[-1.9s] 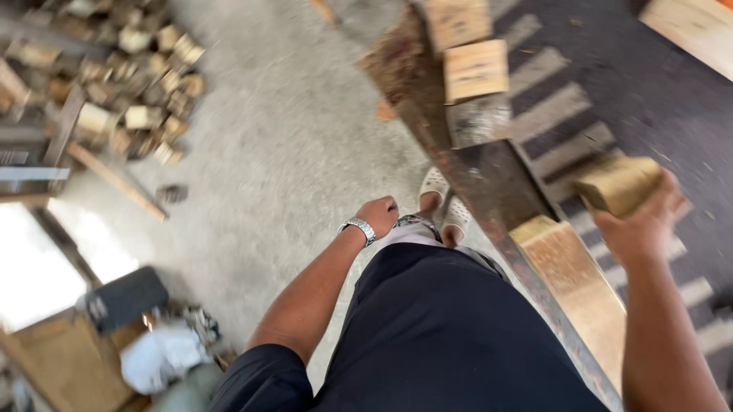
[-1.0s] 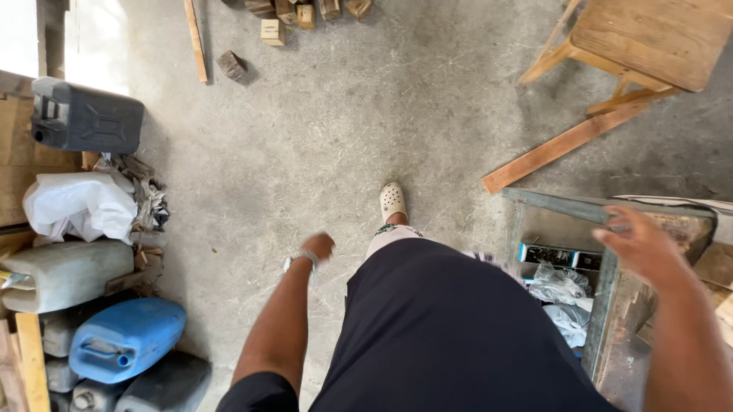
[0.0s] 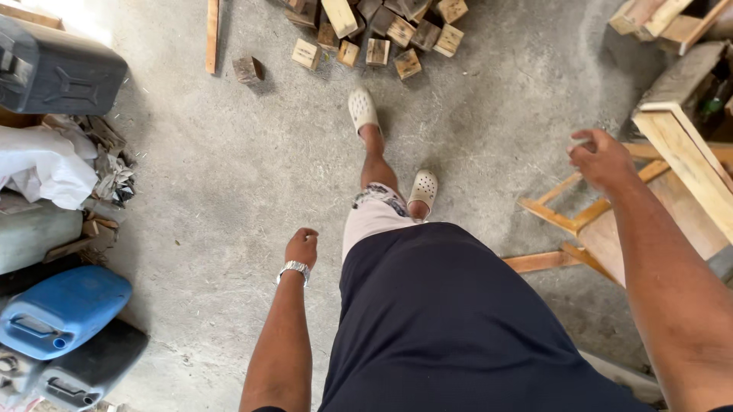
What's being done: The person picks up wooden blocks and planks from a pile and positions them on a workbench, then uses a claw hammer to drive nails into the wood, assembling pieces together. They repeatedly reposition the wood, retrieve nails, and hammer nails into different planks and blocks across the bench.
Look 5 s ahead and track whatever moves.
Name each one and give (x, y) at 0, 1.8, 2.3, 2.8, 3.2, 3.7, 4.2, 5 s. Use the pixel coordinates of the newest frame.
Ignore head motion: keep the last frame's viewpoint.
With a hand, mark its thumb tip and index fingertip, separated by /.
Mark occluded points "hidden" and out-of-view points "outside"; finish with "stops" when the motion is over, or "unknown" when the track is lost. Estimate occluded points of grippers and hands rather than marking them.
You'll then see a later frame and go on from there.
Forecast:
pale cream wooden block: hidden (465, 4) (444, 261) outside outside outside outside outside
weathered brown wooden block: hidden (379, 32) (391, 142) (466, 308) outside outside outside outside
left hand: (312, 234)/(315, 233) (375, 24)/(376, 47) (389, 139)/(378, 135) (465, 307)/(448, 291) outside outside outside outside
right hand: (568, 154)/(572, 144) (471, 15)/outside (441, 265)/(474, 274) outside outside outside outside outside

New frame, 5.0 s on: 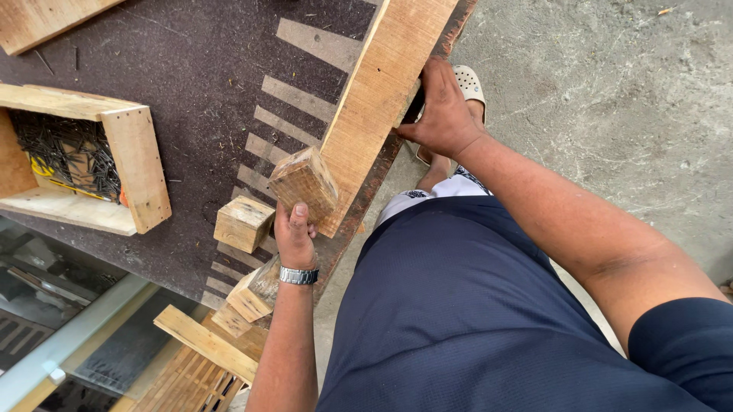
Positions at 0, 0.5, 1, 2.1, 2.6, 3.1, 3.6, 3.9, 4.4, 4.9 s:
pale cream wooden block: (412, 105) (403, 106) (453, 111) (257, 106) (257, 106) (257, 106) (257, 106) (256, 101) (256, 163) (256, 200)
weathered brown wooden block: (304, 185) (301, 184) (310, 172) (396, 152) (423, 111) (397, 115) (396, 117) (431, 130) (414, 128) (289, 117)
left hand: (299, 204)/(298, 190) (295, 202)/(294, 190) (304, 197)/(309, 192) (346, 150)/(380, 148) (383, 139)/(325, 90) (384, 138)/(331, 92) (356, 124)/(308, 87) (271, 129)/(209, 92) (281, 174)/(229, 173) (282, 205)/(231, 215)
right hand: (396, 127)/(419, 60) (392, 124)/(411, 53) (448, 158)/(487, 82) (406, 192)/(400, 107) (426, 147)/(449, 85) (386, 139)/(409, 74) (393, 142)/(408, 78) (440, 163)/(446, 99) (434, 164)/(420, 92) (333, 138)/(270, 82)

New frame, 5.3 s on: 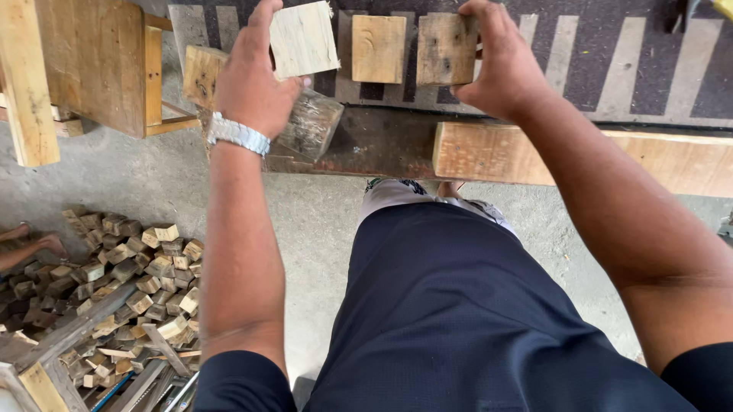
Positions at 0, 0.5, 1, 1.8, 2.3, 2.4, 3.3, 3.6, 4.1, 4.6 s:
tan wooden block with nail holes: (378, 48) (378, 48) (378, 48) (566, 139) (710, 209) (675, 244) (575, 190) (572, 183) (576, 183) hidden
pale cream wooden block: (304, 39) (335, 56) (340, 54) (366, 55) (356, 56) stops
weathered brown wooden block: (447, 49) (431, 59) (421, 56) (483, 55) stops
left hand: (304, 78)/(273, 0) (321, 88)/(318, 20) (333, 83)/(324, 12) (353, 89)/(345, 5) (546, 139)/(558, 93) (576, 160)/(590, 115) (594, 173)/(574, 127) (599, 175)/(578, 121) (600, 179)/(580, 122) (596, 134)/(591, 83)
right hand: (456, 91)/(462, 16) (428, 96)/(435, 16) (403, 92)/(398, 9) unknown

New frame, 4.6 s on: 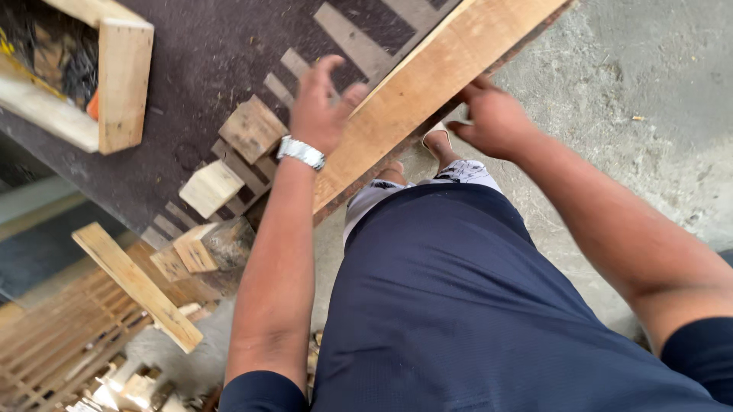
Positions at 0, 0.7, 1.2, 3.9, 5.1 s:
pale cream wooden block: (211, 189) (201, 173) (355, 299) hidden hidden
weathered brown wooden block: (253, 129) (253, 129) (257, 271) hidden hidden
yellow-handled claw hammer: hidden hidden hidden outside (534, 229)
handful of nails: hidden hidden hidden (321, 207) (399, 252)
left hand: (363, 97)/(333, 66) (226, 186)/(168, 184) (352, 307)/(360, 298) (307, 190)/(310, 191) (401, 244)/(413, 242)
right hand: (451, 129)/(451, 100) (285, 146)/(218, 112) (284, 278)/(227, 263) (494, 11)/outside (535, 254)/(534, 244)

